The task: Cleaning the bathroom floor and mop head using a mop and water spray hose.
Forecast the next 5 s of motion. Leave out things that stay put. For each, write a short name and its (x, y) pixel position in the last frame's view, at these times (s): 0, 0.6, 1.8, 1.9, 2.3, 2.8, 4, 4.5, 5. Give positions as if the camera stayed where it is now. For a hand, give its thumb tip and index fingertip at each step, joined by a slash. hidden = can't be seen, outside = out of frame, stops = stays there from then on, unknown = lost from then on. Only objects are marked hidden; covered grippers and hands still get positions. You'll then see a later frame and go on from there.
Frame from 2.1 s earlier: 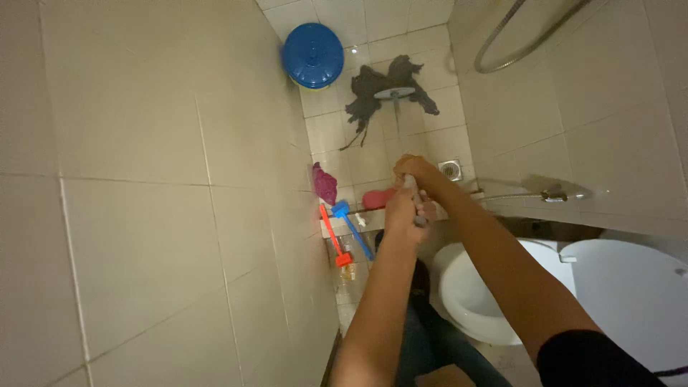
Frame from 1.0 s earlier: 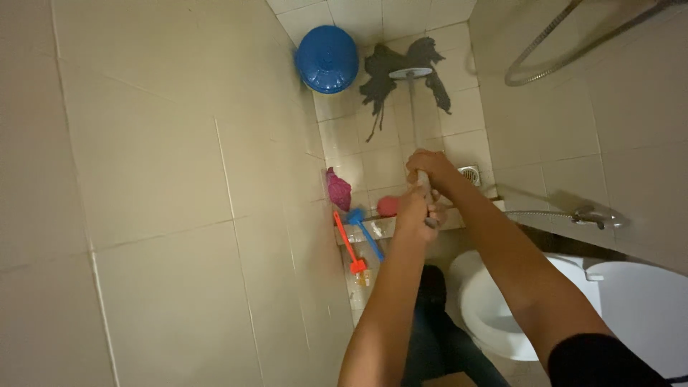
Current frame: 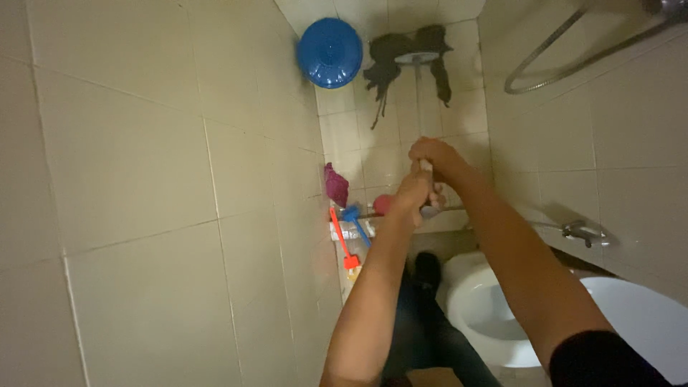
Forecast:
grey string mop with long handle: (418, 90) (431, 94) (455, 102) (454, 105) (456, 111) (458, 116) (460, 143) (458, 151) (458, 155)
left hand: (429, 172)/(435, 175) (448, 177)/(446, 174) (453, 179)/(463, 188) (455, 183)/(465, 194) (457, 187)/(463, 194) (457, 194)/(461, 204) (447, 215)/(455, 227) (446, 224)/(458, 229) (448, 228)/(463, 238)
right hand: (417, 168)/(419, 161) (433, 179)/(427, 171) (439, 169)/(446, 173) (440, 176)/(446, 182) (443, 178)/(447, 182) (438, 188)/(448, 189) (447, 204)/(447, 214) (447, 210)/(449, 217) (444, 210)/(450, 216)

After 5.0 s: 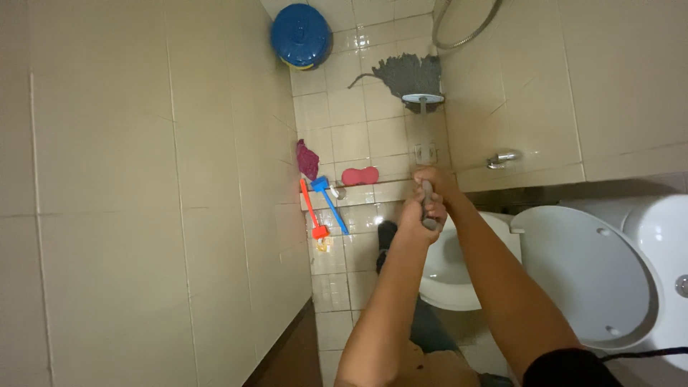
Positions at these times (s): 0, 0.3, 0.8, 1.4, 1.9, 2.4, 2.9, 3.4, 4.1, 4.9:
grey string mop with long handle: (424, 120) (422, 128) (424, 135) (424, 139) (420, 149) (421, 153) (417, 153) (421, 152) (419, 145) (417, 137)
left hand: (418, 187)/(432, 194) (417, 197)/(430, 200) (421, 202)/(431, 204) (419, 206)/(433, 214) (419, 213)/(424, 215) (423, 220)/(429, 221) (426, 212)/(427, 225) (424, 212)/(425, 224) (426, 212)/(427, 218) (422, 196)/(420, 203)
right hand: (416, 176)/(422, 181) (416, 183)/(421, 189) (416, 193)/(423, 200) (419, 201)/(426, 208) (414, 199)/(420, 206) (416, 213)/(422, 209) (413, 216)/(420, 208) (415, 217)/(418, 212) (412, 209)/(416, 201) (410, 201)/(420, 195)

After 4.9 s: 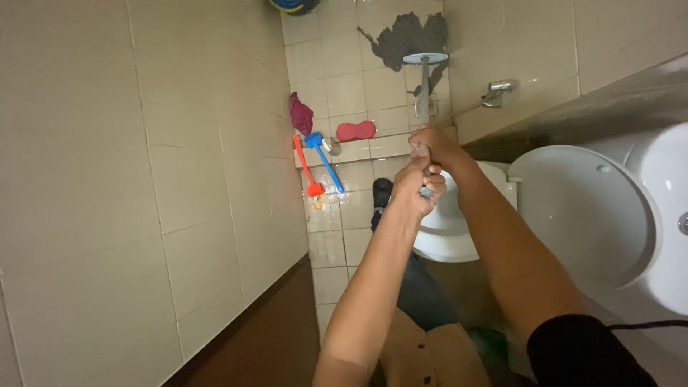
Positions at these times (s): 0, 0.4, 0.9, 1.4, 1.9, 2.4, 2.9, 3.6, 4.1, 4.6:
grey string mop with long handle: (425, 83) (427, 76) (429, 66) (427, 53) (425, 43) (424, 32) (422, 18) (424, 7) stops
left hand: (426, 149)/(424, 158) (424, 143)/(426, 155) (426, 136)/(428, 147) (423, 136)/(427, 137) (420, 117)/(425, 132) (423, 118)/(428, 126) (426, 104)/(431, 107) (424, 71)/(436, 83) (428, 75)/(433, 80) (422, 54)/(425, 65)
right hand: (415, 157)/(425, 150) (416, 155)/(422, 150) (414, 148)/(424, 141) (412, 145)/(423, 136) (413, 141)/(423, 127) (414, 126)/(419, 116) (420, 123)/(418, 106) (417, 98)/(422, 91) (421, 91)/(428, 88) (419, 86)/(426, 87)

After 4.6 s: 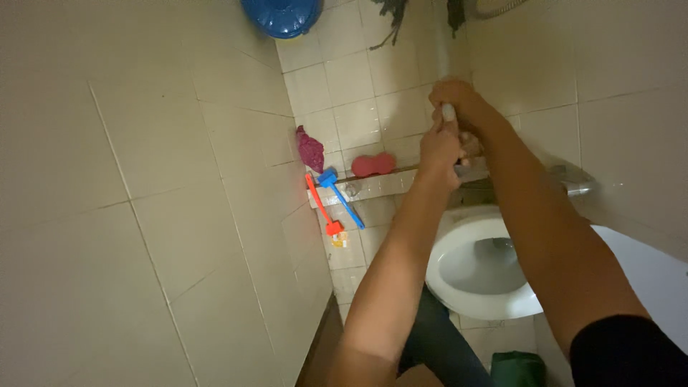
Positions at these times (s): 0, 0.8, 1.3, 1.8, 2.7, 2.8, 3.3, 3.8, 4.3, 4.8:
grey string mop with long handle: (442, 34) (436, 21) (430, 24) (426, 37) (421, 51) (425, 55) (413, 72) (414, 81) (417, 81) (418, 94)
left hand: (449, 104)/(450, 108) (416, 131)/(423, 135) (410, 146)/(414, 153) (404, 158)/(411, 154) (409, 174)/(418, 166) (412, 179)/(416, 168) (409, 190)/(403, 163) (455, 202)/(457, 195) (444, 197)/(440, 217) (441, 208)/(440, 220)
right hand: (437, 108)/(446, 109) (415, 126)/(423, 121) (405, 129)/(410, 123) (413, 147)/(415, 137) (407, 155)/(411, 148) (416, 159)/(416, 154) (416, 152)/(408, 153) (413, 153)/(422, 154) (414, 164)/(417, 154) (415, 169)/(423, 164)

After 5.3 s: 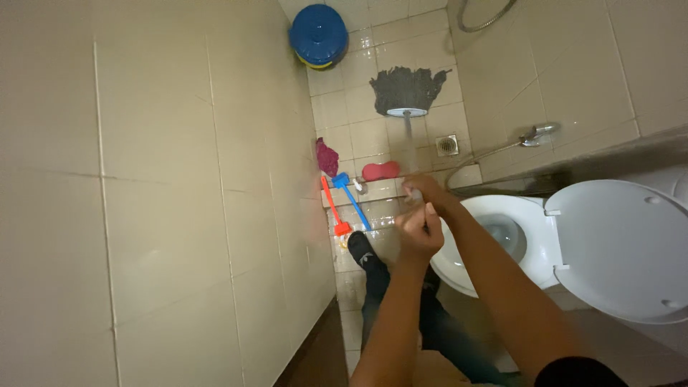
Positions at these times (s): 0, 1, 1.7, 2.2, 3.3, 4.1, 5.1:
grey string mop with long handle: (409, 131) (405, 155) (403, 175) (399, 184) (398, 190) (398, 163) (393, 136)
left hand: (430, 204)/(429, 221) (433, 220)/(431, 234) (430, 239)/(430, 255) (426, 247)/(424, 265) (419, 270)/(421, 258) (418, 248)/(424, 253) (411, 225)/(427, 232)
right hand: (407, 200)/(413, 194) (404, 214)/(409, 206) (400, 229)/(410, 222) (398, 228)/(408, 221) (408, 252)/(412, 241) (409, 233)/(407, 228) (410, 214)/(411, 205)

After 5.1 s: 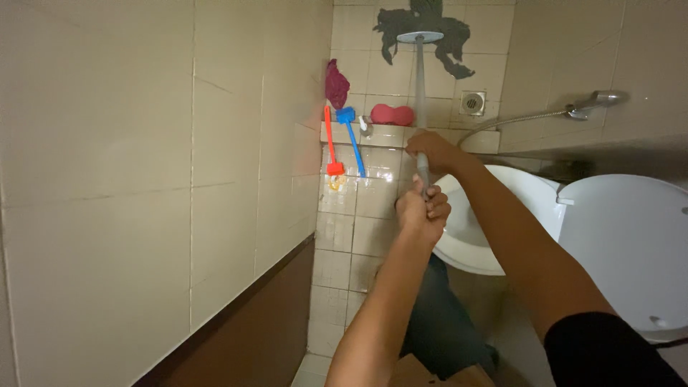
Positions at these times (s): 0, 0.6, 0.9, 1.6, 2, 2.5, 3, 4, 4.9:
grey string mop with long handle: (420, 71) (423, 46) (420, 40) (423, 28) (421, 14) (428, 3) outside outside (403, 25)
left hand: (413, 177)/(427, 188) (417, 156)/(430, 166) (416, 149)/(430, 161) (424, 142)/(434, 150) (436, 122)/(438, 125) (439, 109)/(448, 115) (421, 91)/(428, 95) (416, 81)/(423, 95) (423, 109)/(428, 116)
right hand: (416, 166)/(419, 156) (418, 145)/(425, 138) (416, 141)/(423, 133) (420, 132)/(423, 126) (431, 100)/(422, 102) (439, 104)/(439, 98) (424, 92)/(421, 95) (415, 99)/(413, 90) (413, 123)/(423, 109)

